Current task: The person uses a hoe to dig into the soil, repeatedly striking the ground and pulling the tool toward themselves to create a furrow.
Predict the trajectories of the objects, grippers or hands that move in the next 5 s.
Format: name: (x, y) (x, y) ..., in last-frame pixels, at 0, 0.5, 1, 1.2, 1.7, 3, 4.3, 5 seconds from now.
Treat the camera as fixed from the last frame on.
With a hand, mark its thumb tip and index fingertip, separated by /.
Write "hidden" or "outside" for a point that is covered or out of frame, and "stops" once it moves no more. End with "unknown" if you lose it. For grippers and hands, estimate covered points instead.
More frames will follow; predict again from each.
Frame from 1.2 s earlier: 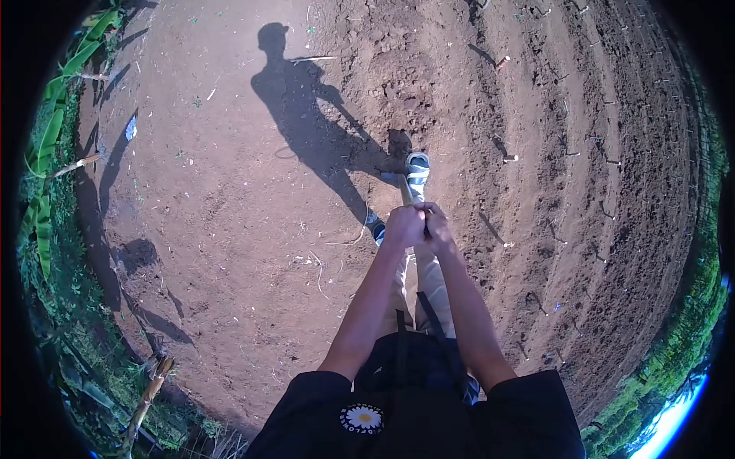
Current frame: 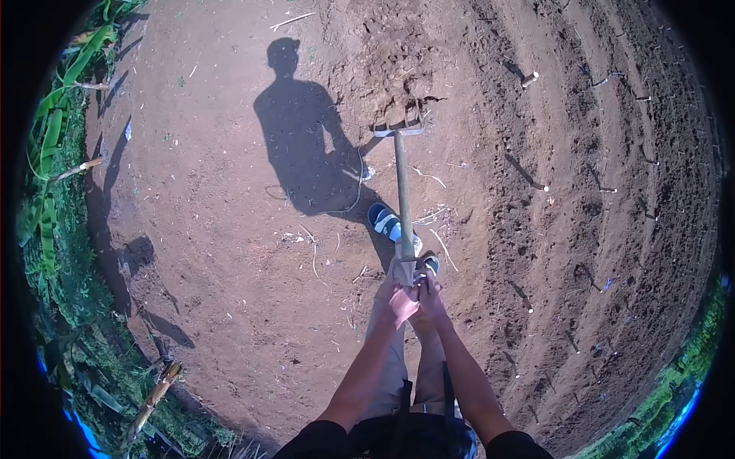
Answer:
wooden-handled digging fork: (403, 197) (403, 195) (399, 193) (394, 193) (416, 252) (364, 140) (397, 112) (400, 60)
left hand: (417, 301)/(414, 289) (410, 303)/(412, 299) (414, 293)/(412, 291) (423, 272)/(418, 265) (448, 340)/(442, 316) (320, 349)/(324, 343) (283, 312)/(288, 308) (236, 249)/(236, 239)
right hand: (423, 281)/(418, 275) (417, 295)/(416, 286) (423, 297)/(417, 275) (428, 285)/(427, 251) (456, 336)/(444, 308) (391, 93)/(392, 93) (407, 172)/(437, 162) (427, 47)/(450, 69)

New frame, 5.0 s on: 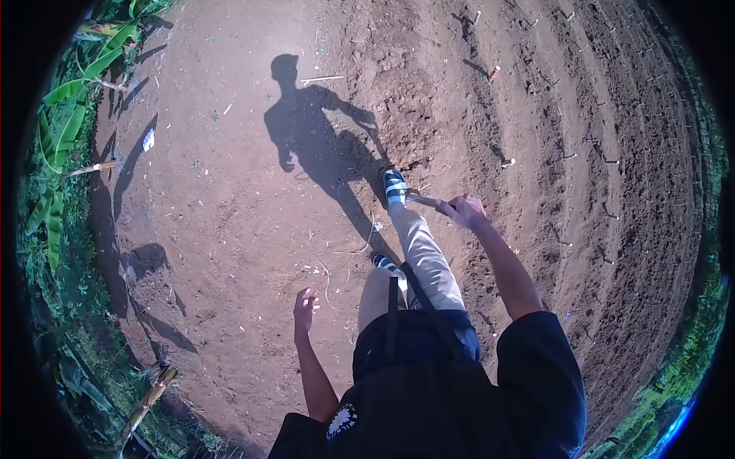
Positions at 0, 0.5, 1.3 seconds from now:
wooden-handled digging fork: (424, 201) (422, 222) (427, 284)
left hand: (310, 290)/(306, 282) (337, 376)/(333, 372) (372, 410)/(370, 407)
right hand: (440, 201)/(449, 205) (437, 223)/(450, 221) (430, 322)/(437, 324)

